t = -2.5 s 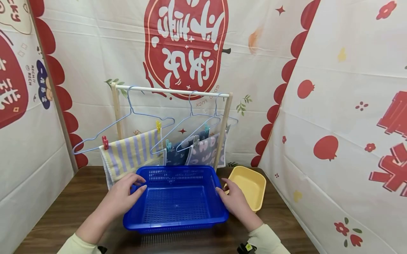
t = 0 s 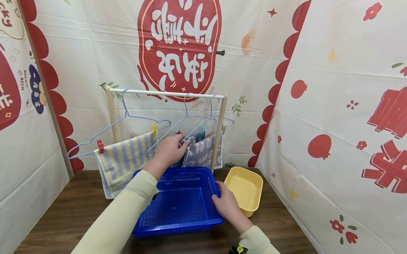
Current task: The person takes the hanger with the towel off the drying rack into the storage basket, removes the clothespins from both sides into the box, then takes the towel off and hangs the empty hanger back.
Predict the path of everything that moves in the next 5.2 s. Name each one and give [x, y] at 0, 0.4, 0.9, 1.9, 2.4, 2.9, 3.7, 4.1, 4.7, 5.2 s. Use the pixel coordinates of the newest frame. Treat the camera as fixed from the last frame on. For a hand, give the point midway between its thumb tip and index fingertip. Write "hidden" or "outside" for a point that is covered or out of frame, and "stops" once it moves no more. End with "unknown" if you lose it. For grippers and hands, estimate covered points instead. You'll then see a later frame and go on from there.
light blue wire hanger: [209, 123] [209, 123] [209, 123] [206, 117] [205, 116] [202, 112] [192, 109] [185, 109] [180, 111] [179, 118]
grey towel with pink letters: [202, 153] [202, 153] [201, 154] [199, 151] [198, 150] [196, 149] [189, 150] [185, 153] [180, 157] [178, 166]
grey clothespin: [223, 131] [224, 131] [224, 131] hidden hidden [218, 121] [212, 119] [208, 119] [205, 122] [208, 132]
grey clothespin: [192, 142] [192, 141] [192, 142] [190, 139] [188, 138] [185, 137] [175, 136] [167, 137] [159, 140] [153, 147]
left hand: [195, 141] [193, 143] [193, 140] [190, 137] [188, 136] [186, 132] [172, 132] [165, 130] [155, 134] [149, 141]

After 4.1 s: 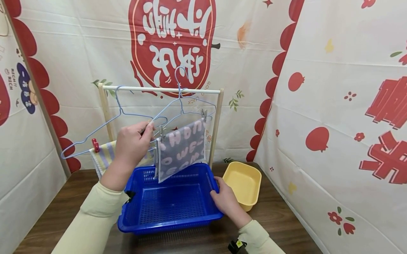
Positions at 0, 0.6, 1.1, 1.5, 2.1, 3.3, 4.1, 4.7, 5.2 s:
light blue wire hanger: [180, 105] [175, 107] [174, 115] [175, 124] [175, 135] [176, 154] [176, 155] stops
grey towel with pink letters: [181, 150] [176, 154] [174, 163] [175, 171] [173, 179] [175, 195] [175, 196] stops
grey clothespin: [204, 115] [201, 118] [204, 128] [205, 138] [203, 148] [203, 168] [204, 169] stops
grey clothespin: [162, 134] [153, 138] [148, 145] [147, 152] [147, 161] [149, 178] [149, 180] stops
left hand: [160, 128] [149, 132] [143, 139] [143, 146] [144, 155] [146, 174] [146, 176] stops
right hand: [219, 183] [219, 183] [219, 183] [219, 183] [219, 183] [219, 182] [219, 183] [220, 182] [215, 172]

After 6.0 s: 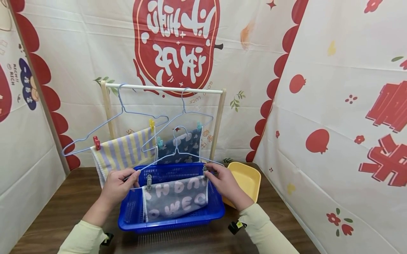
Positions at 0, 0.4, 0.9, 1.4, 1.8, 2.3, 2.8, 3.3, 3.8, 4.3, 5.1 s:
grey clothespin: [205, 171] [205, 171] [206, 173] [207, 173] [207, 173] [210, 170] [220, 168] [228, 166] [231, 169] stops
right hand: [210, 170] [210, 171] [211, 173] [212, 173] [212, 171] [217, 168] [226, 163] [235, 158] [237, 163] [238, 167] [240, 169]

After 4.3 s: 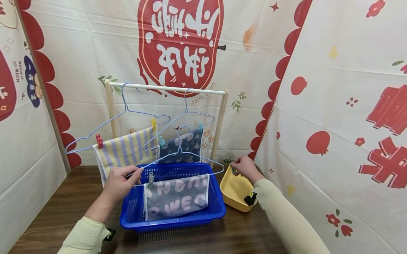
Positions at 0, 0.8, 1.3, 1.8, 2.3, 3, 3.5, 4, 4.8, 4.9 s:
right hand: [238, 168] [241, 169] [243, 172] [241, 173] [241, 176] [242, 169] [236, 154] [221, 149] [171, 173] [167, 173]

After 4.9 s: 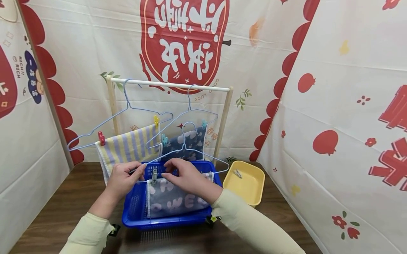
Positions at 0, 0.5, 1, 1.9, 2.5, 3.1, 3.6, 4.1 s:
grey clothespin: [155, 176] [155, 175] [154, 175] [156, 179] [155, 178] [157, 174] [163, 170] [172, 168]
right hand: [169, 172] [161, 172] [159, 174] [160, 176] [161, 175] [163, 170] [167, 170] [176, 168]

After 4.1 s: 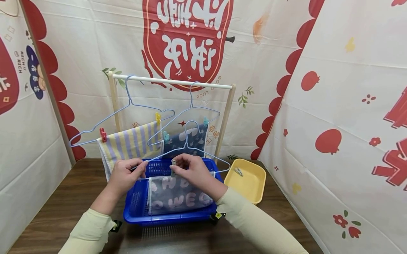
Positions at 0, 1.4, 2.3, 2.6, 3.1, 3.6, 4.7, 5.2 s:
grey clothespin: [174, 166] [231, 150] [242, 153] [244, 156] [245, 161] [245, 168] [244, 173] [244, 173]
right hand: [178, 166] [236, 148] [246, 154] [248, 159] [252, 164] [252, 170] [252, 172] [254, 167]

